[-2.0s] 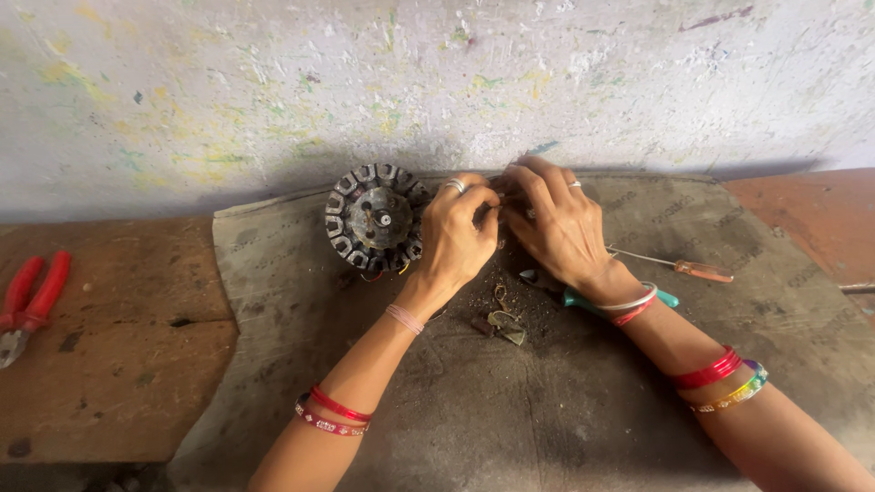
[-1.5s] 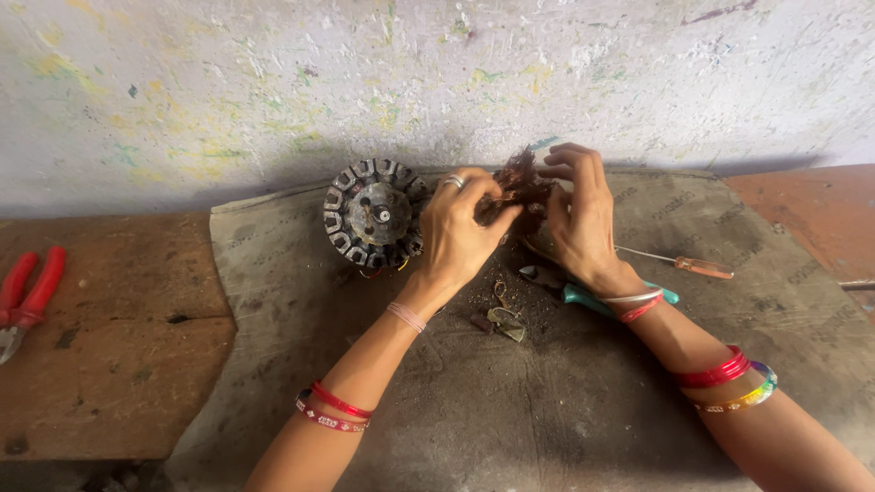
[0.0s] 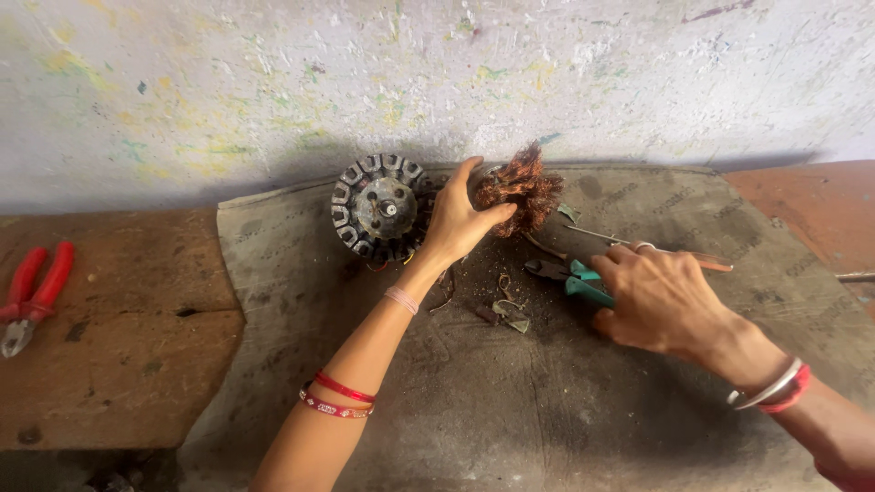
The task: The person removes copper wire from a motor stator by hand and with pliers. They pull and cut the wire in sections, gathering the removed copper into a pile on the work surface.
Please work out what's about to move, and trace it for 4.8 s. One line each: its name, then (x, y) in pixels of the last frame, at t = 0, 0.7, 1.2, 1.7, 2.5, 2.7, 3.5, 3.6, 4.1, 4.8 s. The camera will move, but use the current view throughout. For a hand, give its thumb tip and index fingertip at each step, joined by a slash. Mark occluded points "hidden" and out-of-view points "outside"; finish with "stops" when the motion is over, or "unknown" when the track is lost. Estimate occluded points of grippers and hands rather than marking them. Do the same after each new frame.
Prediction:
small stator with frayed copper windings: (511, 195) (504, 179) (508, 184) (512, 185) (518, 195) (519, 194) (528, 186) (526, 187) (509, 183) (505, 181)
teal-handled cutting pliers: (582, 280) (576, 274) (564, 263) (562, 262) (564, 267) (564, 267) (563, 265) (561, 264) (543, 260) (544, 257)
left hand: (514, 211)/(475, 161) (494, 204)/(495, 140) (490, 207)/(507, 145) (502, 214)/(508, 148) (501, 218)/(516, 171) (504, 217)/(517, 170) (529, 208)/(522, 157) (526, 209)/(522, 162) (510, 200)/(501, 156) (503, 198)/(497, 153)
right hand: (612, 305)/(610, 272) (566, 275)/(566, 295) (555, 265)/(559, 280) (551, 266)/(555, 278) (559, 266)/(555, 272) (563, 285)/(546, 278) (537, 308)/(548, 292) (535, 302)/(546, 289) (535, 292)/(529, 299) (546, 278)/(541, 283)

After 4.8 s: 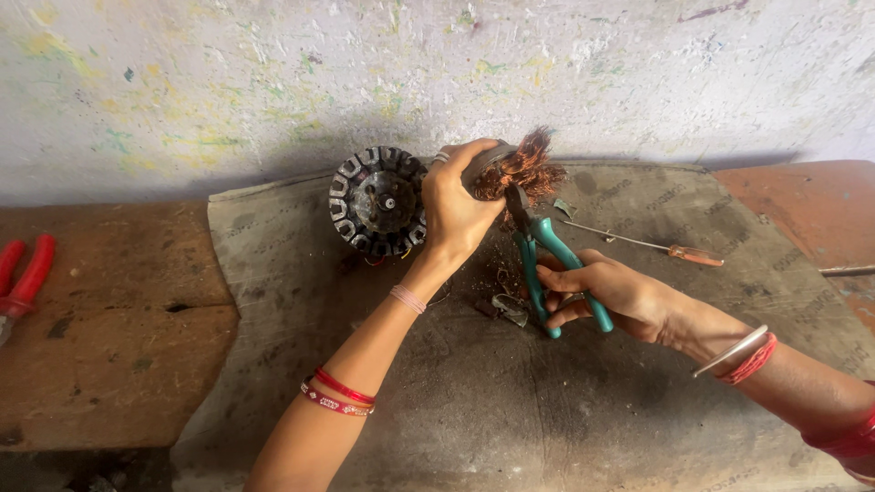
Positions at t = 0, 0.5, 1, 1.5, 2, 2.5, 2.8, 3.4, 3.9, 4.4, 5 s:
small stator with frayed copper windings: (506, 172) (511, 173) (508, 172) (510, 173) (515, 179) (523, 179) (522, 186) (521, 194) stops
teal-handled cutting pliers: (544, 249) (549, 250) (546, 252) (547, 253) (554, 259) (560, 258) (572, 250) (581, 269) stops
left hand: (504, 190)/(499, 144) (507, 195)/(502, 146) (502, 194)/(499, 144) (503, 196)/(500, 146) (512, 197)/(508, 148) (521, 200)/(517, 150) (511, 207)/(509, 163) (514, 208)/(502, 167) (513, 203)/(512, 186) (512, 200)/(512, 189) (512, 202)/(511, 180)
right hand: (546, 269)/(540, 275) (543, 273)/(538, 290) (542, 272)/(538, 291) (542, 273)/(537, 291) (543, 275)/(534, 282) (535, 291)/(547, 290) (550, 274)/(570, 288) (569, 261)/(589, 236) (536, 204)/(532, 183) (543, 180)/(552, 176) (531, 199)/(535, 160)

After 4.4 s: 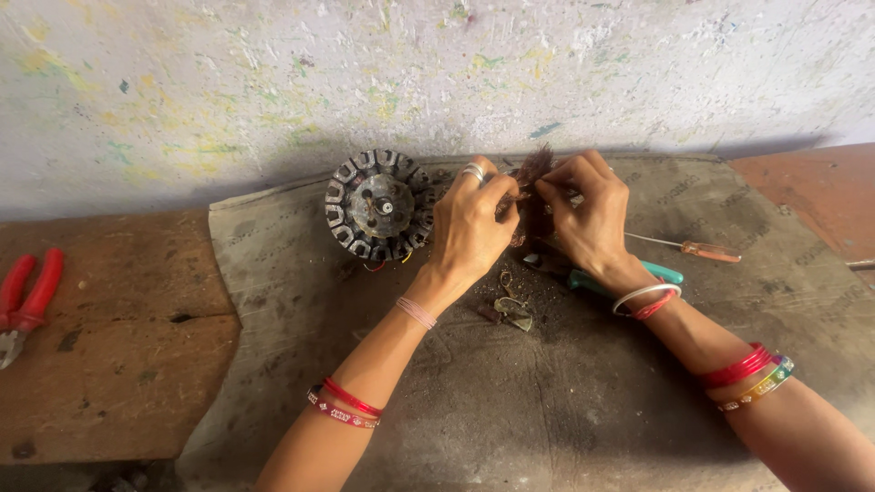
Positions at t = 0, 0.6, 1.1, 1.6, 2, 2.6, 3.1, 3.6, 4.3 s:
left hand: (510, 203)/(509, 193) (511, 206)/(508, 183) (509, 205)/(507, 192) (513, 203)/(508, 182) (509, 195)/(506, 192) (510, 184)/(499, 169) (523, 202)/(507, 166) (514, 195)/(510, 169) (526, 200)/(505, 171)
right hand: (542, 182)/(551, 178) (529, 202)/(531, 163) (547, 186)/(545, 153) (525, 182)/(575, 126) (561, 175)/(578, 127) (533, 186)/(561, 147) (539, 182)/(559, 155) stops

